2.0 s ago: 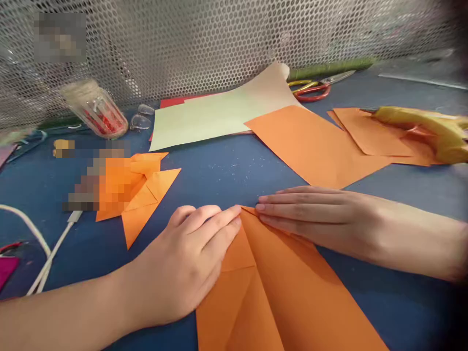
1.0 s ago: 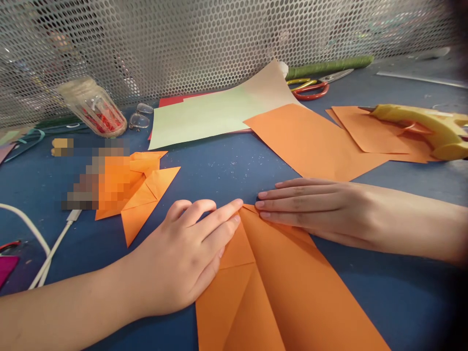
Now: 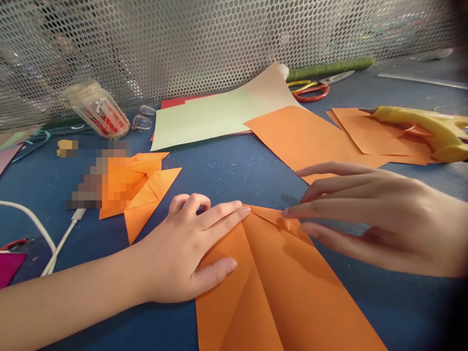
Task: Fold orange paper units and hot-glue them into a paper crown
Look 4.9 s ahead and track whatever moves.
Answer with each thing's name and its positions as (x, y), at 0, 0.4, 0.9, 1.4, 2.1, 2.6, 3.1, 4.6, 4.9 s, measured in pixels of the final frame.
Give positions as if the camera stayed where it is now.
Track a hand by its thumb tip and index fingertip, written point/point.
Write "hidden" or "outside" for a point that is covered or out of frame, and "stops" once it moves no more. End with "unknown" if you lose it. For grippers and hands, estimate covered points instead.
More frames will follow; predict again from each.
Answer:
creased orange paper square: (269, 285) (266, 284) (264, 284) (326, 258) (241, 211) (238, 211) (237, 208) stops
left hand: (225, 251)/(246, 211) (224, 251)/(242, 214) (224, 252)/(246, 216) (229, 287)/(248, 234) (229, 267)/(234, 258) (227, 276)/(234, 266) (233, 273)/(247, 261) (234, 275)/(236, 272) (235, 275)/(236, 273)
right hand: (304, 220)/(286, 225) (279, 220)/(281, 222) (281, 240)/(261, 235) (301, 214)/(267, 220) (306, 230)/(280, 239) (288, 244)/(287, 257) (271, 226)/(293, 237) (282, 233)/(266, 239) (273, 233)/(271, 237)

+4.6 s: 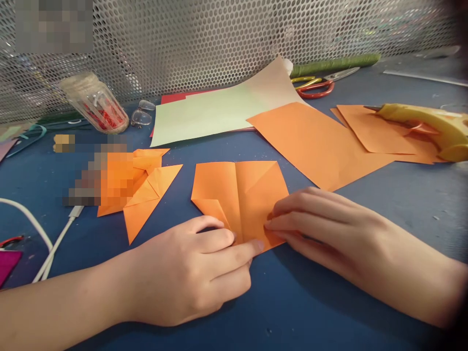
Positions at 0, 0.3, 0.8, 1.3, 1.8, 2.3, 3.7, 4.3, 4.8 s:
creased orange paper square: (241, 205) (241, 204) (242, 206) (246, 211) (250, 213) (251, 222) (254, 256) (257, 264) (258, 263)
left hand: (238, 276)/(238, 272) (239, 276)/(239, 273) (227, 265)/(244, 259) (234, 281)/(251, 273) (260, 336)/(273, 273) outside/(277, 291) (251, 350)/(299, 336) (236, 273)/(246, 243) (232, 273)/(251, 233)
right hand: (288, 233)/(271, 238) (279, 232)/(275, 236) (323, 212)/(280, 219) (280, 234)/(277, 244) (264, 240)/(274, 230) (279, 202)/(269, 171) (285, 219)/(257, 210) (293, 248)/(244, 236) (288, 253)/(249, 250)

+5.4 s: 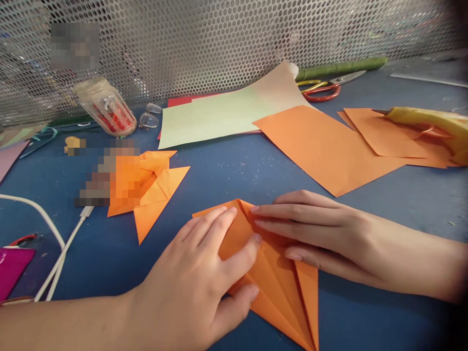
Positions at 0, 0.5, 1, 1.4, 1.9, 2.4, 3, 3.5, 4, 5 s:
right hand: (287, 249)/(252, 225) (277, 244)/(242, 214) (278, 242)/(240, 216) (279, 239)/(241, 215) (279, 238)/(240, 215) (280, 239)/(241, 214) (281, 242)/(242, 217) (293, 241)/(253, 222) (309, 239)/(284, 235) (309, 234)/(294, 240)

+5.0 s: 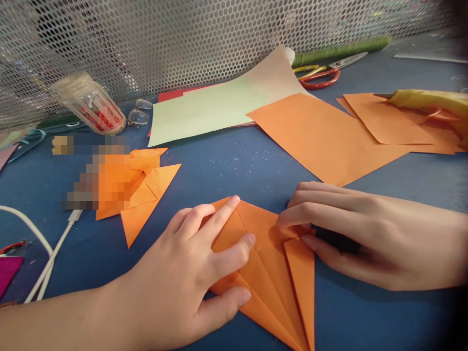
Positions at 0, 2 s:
creased orange paper square: (263, 266) (242, 253)
left hand: (240, 277)/(250, 243) (206, 218)/(223, 217)
right hand: (304, 233)/(288, 240) (319, 221)/(310, 232)

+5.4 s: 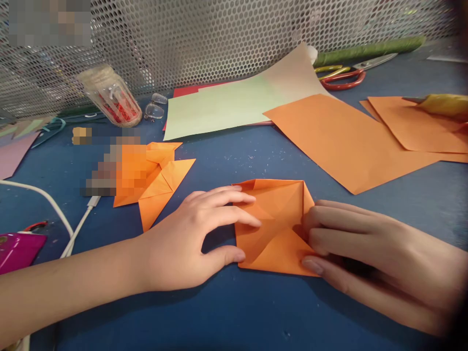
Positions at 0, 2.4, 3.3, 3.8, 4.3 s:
creased orange paper square: (274, 226) (275, 222) (281, 225) (283, 231) (272, 221)
left hand: (238, 242)/(256, 230) (233, 271)/(243, 279) (221, 236)/(249, 269) (247, 252)/(246, 263) (249, 271)/(259, 267)

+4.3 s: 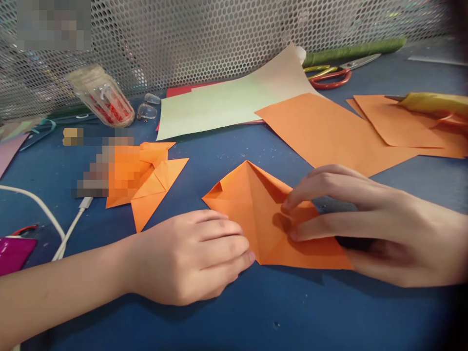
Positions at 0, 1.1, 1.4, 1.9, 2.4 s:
creased orange paper square: (262, 216) (257, 209) stops
left hand: (238, 265)/(250, 261) (245, 279)/(259, 268) (244, 274)/(258, 270) (255, 271)/(270, 267) (245, 288)/(261, 279)
right hand: (321, 227)/(296, 245) (287, 234)/(308, 238) (292, 234)/(313, 242) (289, 228)/(315, 238) (291, 223)/(318, 238)

